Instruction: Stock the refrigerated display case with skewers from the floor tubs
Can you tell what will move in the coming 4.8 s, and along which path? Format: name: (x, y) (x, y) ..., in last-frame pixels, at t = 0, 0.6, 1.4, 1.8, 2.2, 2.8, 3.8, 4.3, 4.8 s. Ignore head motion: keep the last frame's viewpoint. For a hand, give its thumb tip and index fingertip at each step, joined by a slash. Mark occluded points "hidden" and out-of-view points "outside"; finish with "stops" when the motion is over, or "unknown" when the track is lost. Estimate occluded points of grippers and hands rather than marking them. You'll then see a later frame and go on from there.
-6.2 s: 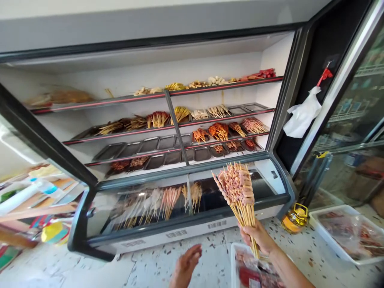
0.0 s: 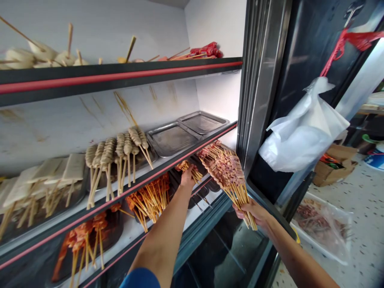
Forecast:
bunch of pale pink meat skewers: (227, 173) (211, 165) (189, 168) (189, 167) (188, 166) (193, 167) hidden hidden hidden
small bunch of reddish-brown meat skewers: (188, 169) (178, 179) (174, 183) (175, 181) (175, 182) (175, 183) (189, 174) (189, 172) (189, 165)
left hand: (195, 164)/(192, 167) (183, 168)/(177, 176) (179, 172)/(174, 181) (180, 173)/(175, 181) (182, 176)/(174, 182) (183, 177)/(175, 185) (189, 158)/(188, 160) (196, 159)/(192, 157) (198, 178)/(187, 168)
right hand: (240, 211)/(236, 207) (221, 190)/(218, 183) (190, 175)/(195, 170) (193, 170)/(190, 167) (187, 170)/(190, 164) (200, 164)/(199, 161) (188, 167)/(188, 167) (191, 170)/(190, 170) (193, 173)/(196, 174)

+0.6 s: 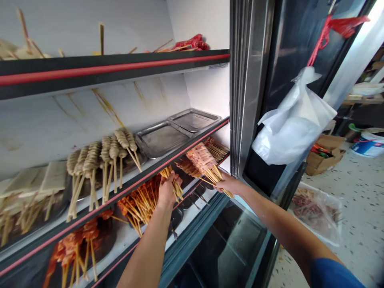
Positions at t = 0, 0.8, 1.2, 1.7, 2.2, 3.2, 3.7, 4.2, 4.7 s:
bunch of pale pink meat skewers: (205, 162) (184, 167) (183, 166) (182, 166) (187, 166) hidden hidden hidden hidden
small bunch of reddish-brown meat skewers: (171, 180) (167, 184) (168, 182) (169, 184) (169, 184) (183, 174) (183, 172) (183, 165) (182, 165)
left hand: (176, 168)/(171, 177) (173, 173)/(168, 182) (173, 173)/(169, 181) (176, 176)/(168, 183) (177, 177)/(170, 186) (182, 157)/(181, 160) (189, 158)/(186, 156) (193, 177)/(181, 168) (195, 181)/(191, 169)
right hand: (216, 187)/(213, 181) (185, 175)/(189, 169) (187, 170)/(184, 166) (181, 170)/(184, 163) (194, 162)/(193, 159) (182, 167)/(182, 166) (185, 169)/(185, 169) (188, 172)/(191, 173) (190, 168)/(192, 167)

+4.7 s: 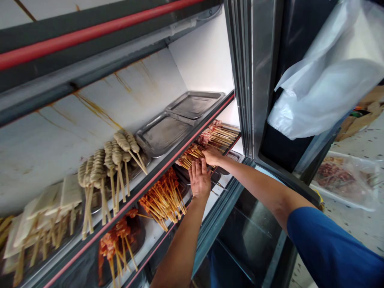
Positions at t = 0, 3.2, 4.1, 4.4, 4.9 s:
small bunch of reddish-brown meat skewers: (191, 156) (221, 196) stops

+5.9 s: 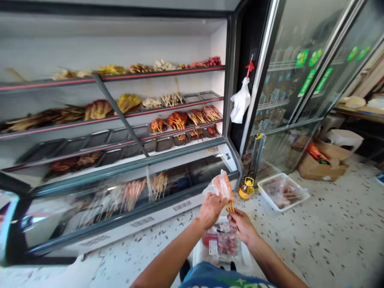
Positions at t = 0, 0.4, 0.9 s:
thin clear plastic bag: (218, 187) (213, 182) (210, 180)
left hand: (223, 204)/(226, 200) (218, 195)/(218, 196) (190, 188)/(192, 187)

